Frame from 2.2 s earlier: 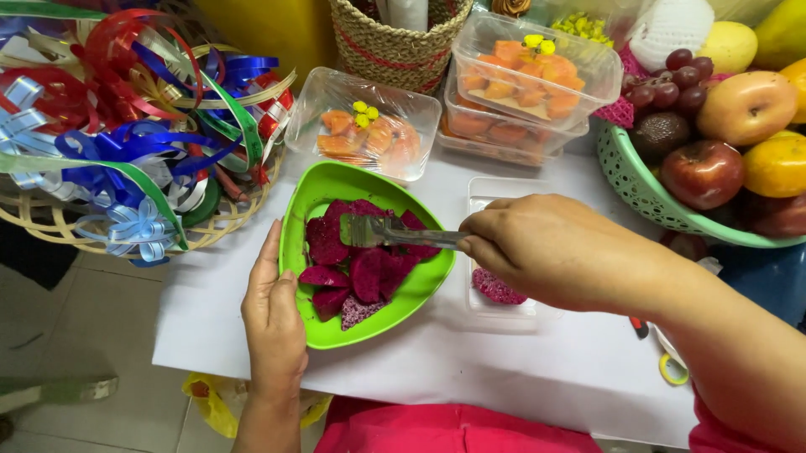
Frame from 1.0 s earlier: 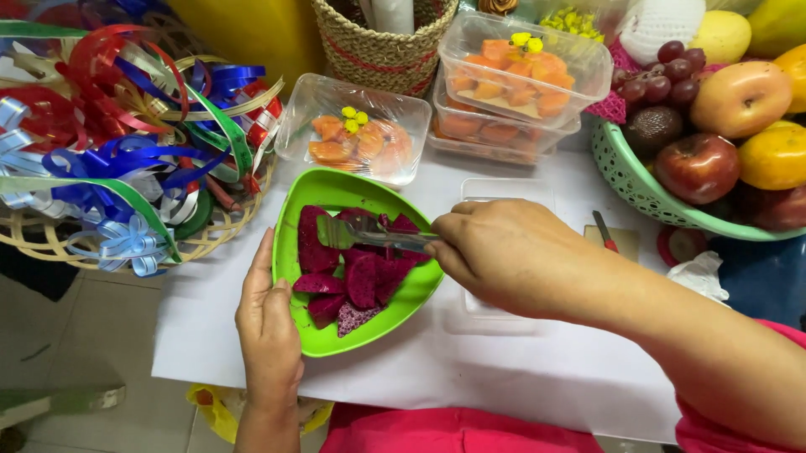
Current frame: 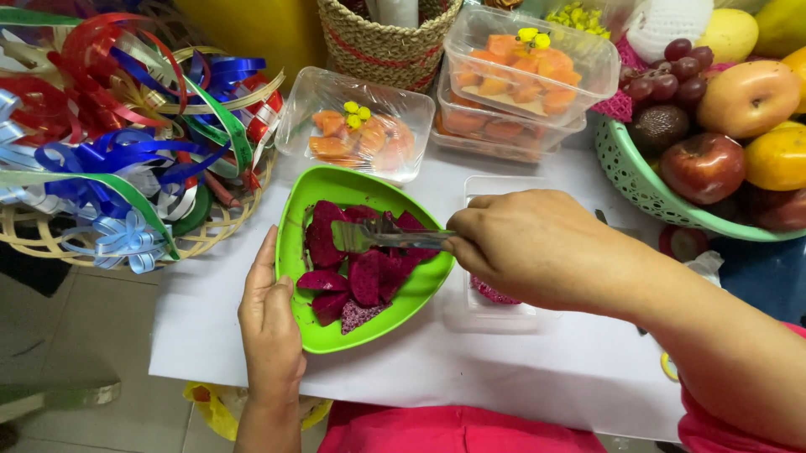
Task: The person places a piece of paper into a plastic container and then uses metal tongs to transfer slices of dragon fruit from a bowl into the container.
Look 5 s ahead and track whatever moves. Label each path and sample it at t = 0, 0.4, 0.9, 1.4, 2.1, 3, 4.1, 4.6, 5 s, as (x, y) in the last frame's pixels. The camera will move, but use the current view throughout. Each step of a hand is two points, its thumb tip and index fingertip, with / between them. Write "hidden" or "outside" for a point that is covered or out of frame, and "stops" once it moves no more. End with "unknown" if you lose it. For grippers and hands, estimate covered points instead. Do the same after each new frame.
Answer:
metal tongs: (413, 239) (399, 236) (396, 240) (464, 214) (610, 206) (561, 182) (549, 177) (557, 172) (593, 219)
dragon fruit slice: (327, 220) (327, 220) (321, 218) (371, 201) (535, 234) (522, 216) (509, 214) stops
left hand: (285, 281)/(273, 226) (287, 279)/(275, 224) (287, 278)/(276, 224) (285, 277)/(276, 227) (490, 364)/(500, 335) (494, 353)/(514, 337) stops
right hand: (447, 246)/(484, 255) (444, 247)/(461, 248) (437, 250)/(440, 248) (532, 220)/(509, 208) (673, 190)/(642, 192) (609, 135)/(630, 150) (591, 132)/(603, 152) (641, 136)/(631, 151) (663, 240)/(633, 200)

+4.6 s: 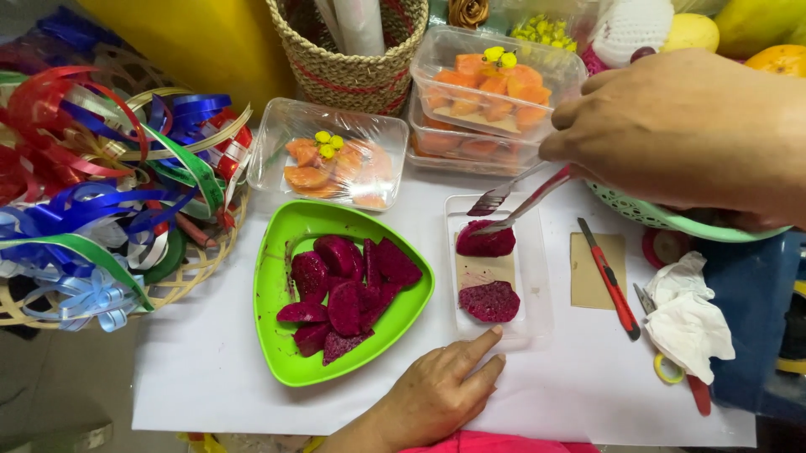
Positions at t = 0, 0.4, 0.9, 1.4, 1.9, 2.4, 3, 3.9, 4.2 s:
metal tongs: (529, 191) (569, 234) (575, 269) (573, 264) (578, 272) (531, 285) (445, 305) (403, 298) (440, 282)
dragon fruit slice: (344, 308) (344, 308) (344, 308) (344, 308) (344, 308) (344, 308) (344, 308) (338, 304) (353, 279)
left hand: (482, 375)/(497, 362) (481, 377)/(497, 362) (485, 382)/(498, 362) (488, 385)/(498, 364) (486, 384)/(496, 364) (482, 398)/(496, 384) (225, 366)/(199, 318) (251, 373)/(235, 299) (251, 373)/(238, 297)
right hand: (607, 152)/(599, 167) (638, 252)/(606, 213) (635, 297)/(614, 260) (644, 306)/(605, 258) (640, 305)/(618, 265) (591, 318)/(569, 280) (498, 320)/(479, 301) (450, 304)/(437, 299) (500, 284)/(478, 280)

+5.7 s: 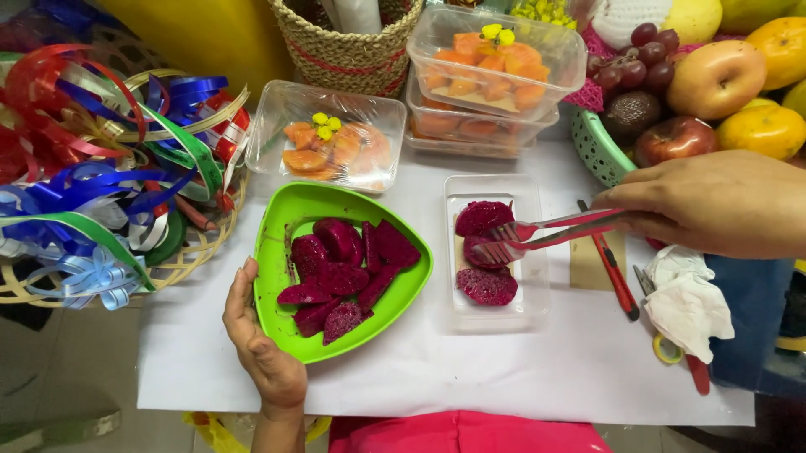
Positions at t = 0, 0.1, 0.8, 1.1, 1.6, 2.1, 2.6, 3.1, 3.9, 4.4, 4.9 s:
metal tongs: (567, 229) (565, 228) (570, 221) (552, 223) (543, 214) (545, 204) (532, 204) (526, 206) (552, 190) (600, 166) (642, 77)
left hand: (252, 344)/(241, 277) (253, 344)/(241, 275) (252, 344)/(241, 276) (249, 343)/(237, 271) (240, 347)/(225, 276) (242, 229)/(247, 198) (278, 191)/(275, 192) (251, 202)/(248, 204) (478, 336)/(483, 278) (533, 361)/(541, 318) (508, 300)/(511, 257)
right hand: (622, 225)/(598, 206) (622, 224)/(597, 204) (631, 220)/(605, 199) (632, 250)/(601, 218) (596, 263)/(574, 228) (579, 249)/(567, 225) (568, 248)/(555, 224) (566, 251)/(554, 226) (581, 241)/(574, 212) (607, 232)/(605, 202) (618, 159)/(633, 129)

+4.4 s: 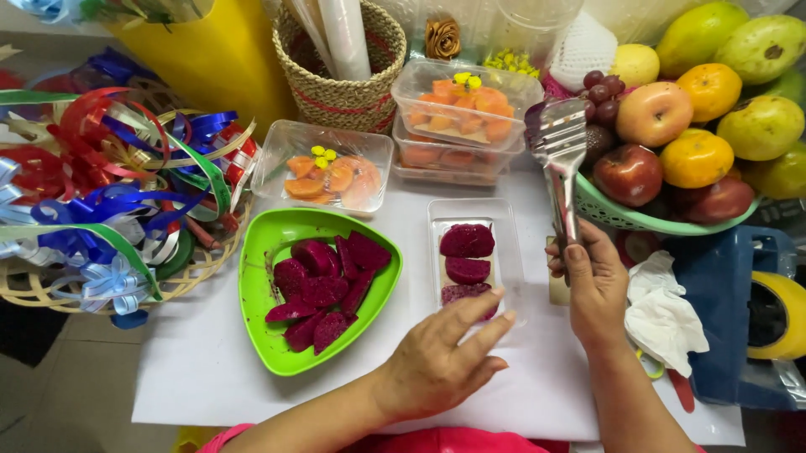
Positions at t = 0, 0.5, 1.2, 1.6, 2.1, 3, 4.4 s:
metal tongs: (563, 189) (586, 112) (536, 63) (536, 70) (542, 62) (540, 63) (601, 43)
left hand: (505, 360)/(509, 318) (481, 305)/(482, 264) (483, 316)/(485, 274) (481, 319)/(486, 275) (481, 311)/(482, 269) (422, 124)/(404, 94) (417, 175)/(399, 110)
right hand: (573, 247)/(572, 221) (574, 181)/(585, 156) (524, 118)/(536, 116) (532, 120)/(540, 122) (538, 118)/(543, 120) (526, 114)/(537, 114) (583, 106)/(586, 98)

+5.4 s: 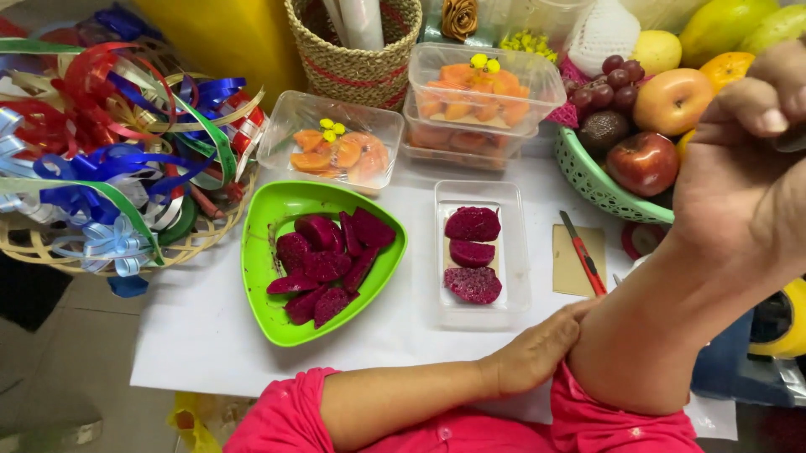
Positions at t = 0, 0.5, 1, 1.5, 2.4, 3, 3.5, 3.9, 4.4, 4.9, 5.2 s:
metal tongs: hidden hidden hidden (637, 108) (510, 188) (716, 249) (621, 216) (557, 194) (441, 220) (391, 239) (394, 236)
left hand: (578, 326)/(604, 314) (573, 353)/(599, 345) (578, 365)/(601, 367) (585, 411)/(601, 417) (501, 448)/(549, 436) (137, 175)/(170, 140) (201, 176)/(225, 147) (227, 174)/(248, 149) (236, 172)/(250, 151) (240, 169)/(254, 152) (243, 167)/(256, 152)

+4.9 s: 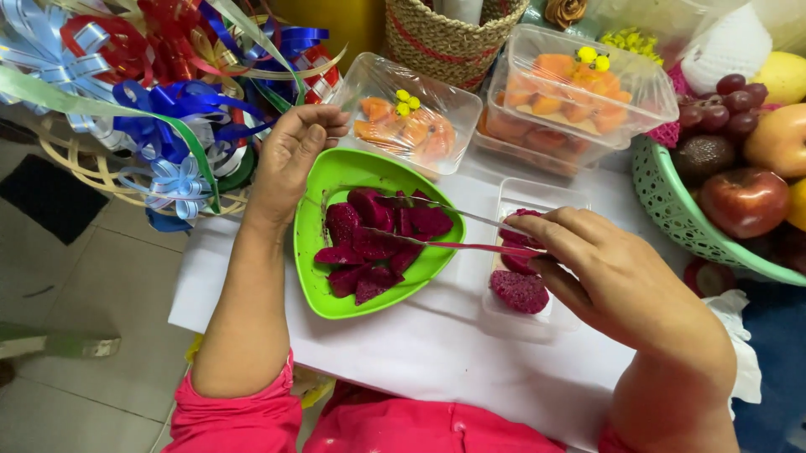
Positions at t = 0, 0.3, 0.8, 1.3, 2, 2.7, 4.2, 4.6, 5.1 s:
metal tongs: (466, 232) (472, 229) (459, 255) (450, 260) (454, 254) (483, 237) (616, 246) stops
dragon fruit slice: (375, 244) (375, 244) (375, 244) (375, 244) (376, 244) (395, 237) (525, 236) stops
right hand: (539, 266)/(510, 220) (532, 260)/(511, 224) (503, 290)/(499, 252) (493, 304)/(488, 262) (499, 278)/(480, 253) (547, 242)/(519, 230) (690, 258)/(659, 241) (685, 258)/(659, 236) (681, 256)/(655, 232)

